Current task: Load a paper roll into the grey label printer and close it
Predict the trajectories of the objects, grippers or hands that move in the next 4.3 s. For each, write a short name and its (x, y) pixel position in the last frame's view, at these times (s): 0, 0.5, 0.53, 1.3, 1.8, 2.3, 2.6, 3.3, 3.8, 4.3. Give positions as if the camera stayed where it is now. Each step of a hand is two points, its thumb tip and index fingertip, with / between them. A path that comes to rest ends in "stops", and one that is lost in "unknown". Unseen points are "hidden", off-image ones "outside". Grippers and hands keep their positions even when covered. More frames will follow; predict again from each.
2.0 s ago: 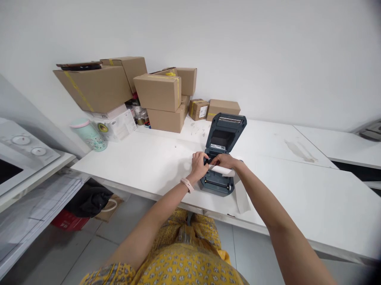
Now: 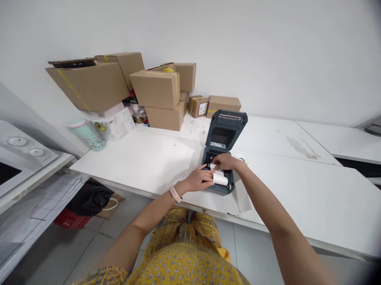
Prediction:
grey label printer: (220, 150) (220, 150) (220, 150) (220, 150) (220, 150) (220, 150) (220, 150) (220, 150) (219, 154) (219, 166)
left hand: (214, 183)/(212, 187) (212, 182)/(212, 186) (212, 183)/(212, 186) (214, 187)/(219, 184) (218, 196)/(225, 183) (212, 189)/(225, 182) (212, 189)/(225, 183) (219, 193)/(220, 195) (220, 195)/(222, 195) (218, 195)/(222, 192)
right hand: (215, 169)/(213, 166) (215, 167)/(212, 163) (215, 167)/(212, 163) (216, 166)/(214, 161) (216, 166)/(214, 161) (212, 156)/(214, 162) (209, 154)/(214, 161) (248, 121)/(252, 113) (248, 137)/(242, 132) (231, 186)/(226, 174)

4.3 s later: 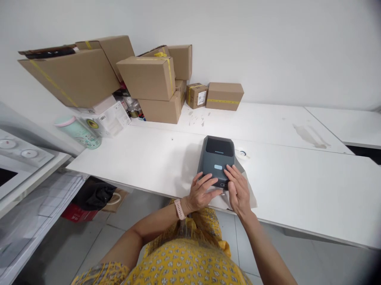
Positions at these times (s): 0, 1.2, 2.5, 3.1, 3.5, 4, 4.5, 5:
grey label printer: (218, 161) (217, 161) (220, 155) (220, 145) stops
small white paper roll: hidden hidden (214, 168) (214, 168) (215, 170) (216, 164) (269, 184) (253, 175)
left hand: (216, 193)/(220, 189) (217, 193)/(215, 199) (206, 185)/(205, 196) (206, 162)/(207, 153) (206, 160)/(204, 151) (203, 160)/(203, 145) stops
right hand: (229, 183)/(224, 171) (232, 180)/(223, 173) (231, 169)/(249, 151) (234, 127)/(245, 112) (216, 161)/(211, 158) (212, 161)/(209, 160) (268, 183)/(266, 175) (251, 179)/(247, 170)

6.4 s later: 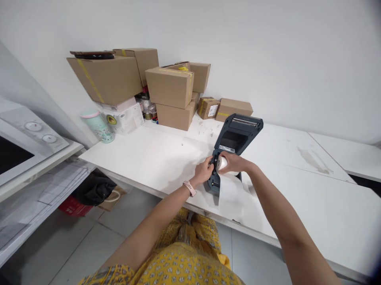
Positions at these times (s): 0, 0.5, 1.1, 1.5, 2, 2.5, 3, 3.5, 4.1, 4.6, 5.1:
grey label printer: (228, 154) (229, 156) (231, 156) (232, 157) (232, 155) (231, 155) (231, 155) (233, 157) (229, 168) stops
left hand: (212, 165)/(214, 157) (212, 165)/(213, 157) (215, 170)/(232, 166) (214, 178)/(233, 182) (240, 206)/(239, 184) (244, 211)/(242, 187) (235, 216)/(241, 189) (231, 202)/(234, 198) (229, 205)/(230, 205) (225, 176)/(215, 158) (225, 176)/(214, 158)
right hand: (220, 172)/(219, 159) (224, 151)/(224, 151) (256, 117)/(245, 119) (256, 116)/(246, 118) (257, 116)/(246, 117) (256, 116)/(246, 118) (256, 116)/(246, 117) (255, 141)/(247, 133) (239, 195)/(236, 181) stops

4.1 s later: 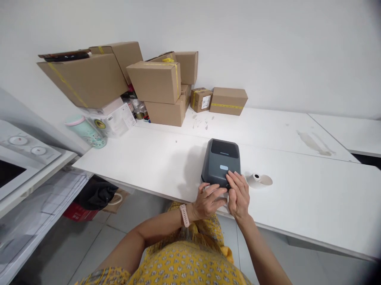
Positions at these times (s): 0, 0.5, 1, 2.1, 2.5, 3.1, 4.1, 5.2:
grey label printer: (222, 163) (223, 164) (223, 163) (223, 164) (222, 163) (222, 165) (222, 165) (223, 148)
left hand: (224, 201)/(225, 201) (217, 172)/(207, 153) (218, 172)/(206, 154) (215, 195)/(212, 201) (197, 178)/(197, 171) (206, 177)/(202, 166) (203, 179)/(201, 166) (209, 162)/(207, 154)
right hand: (233, 190)/(228, 176) (233, 191)/(227, 178) (233, 191)/(227, 178) (229, 179)/(223, 171) (223, 176)/(220, 171) (242, 186)/(242, 175) (234, 189)/(242, 175) (255, 109)/(247, 110)

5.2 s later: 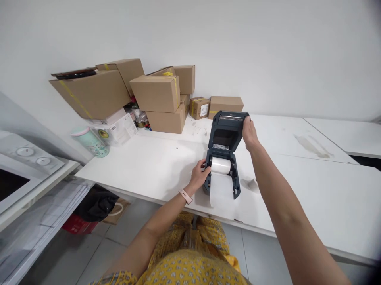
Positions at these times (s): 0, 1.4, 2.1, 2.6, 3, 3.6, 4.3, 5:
small white paper roll: (252, 184) (252, 184) (252, 184) (256, 183) (259, 179) (222, 173) (223, 172) (220, 175)
large white label roll: (221, 165) (262, 162) (245, 163) stops
left hand: (209, 168)/(208, 160) (209, 170)/(207, 170) unknown
right hand: (249, 115)/(243, 117) (262, 165)/(259, 147) (243, 168)/(245, 154) (262, 186)/(250, 180) (264, 177)/(245, 168) (216, 173)/(215, 172) (217, 171)/(214, 169) (217, 172)/(213, 168)

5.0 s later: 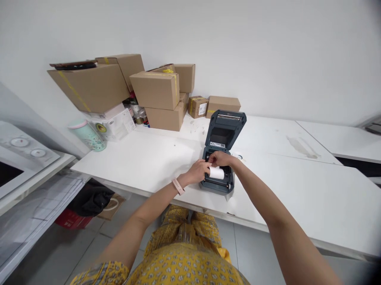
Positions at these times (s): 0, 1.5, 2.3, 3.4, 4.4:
grey label printer: (219, 150) (219, 150) (219, 150) (218, 152) (218, 165)
left hand: (203, 173)/(211, 178) (216, 190)/(218, 190) (226, 204)/(224, 184) (217, 192)/(223, 190) (216, 192)/(217, 182)
right hand: (212, 169)/(209, 165) (213, 168)/(211, 164) (213, 167)/(211, 164) (243, 107)/(237, 108) (228, 190)/(224, 177)

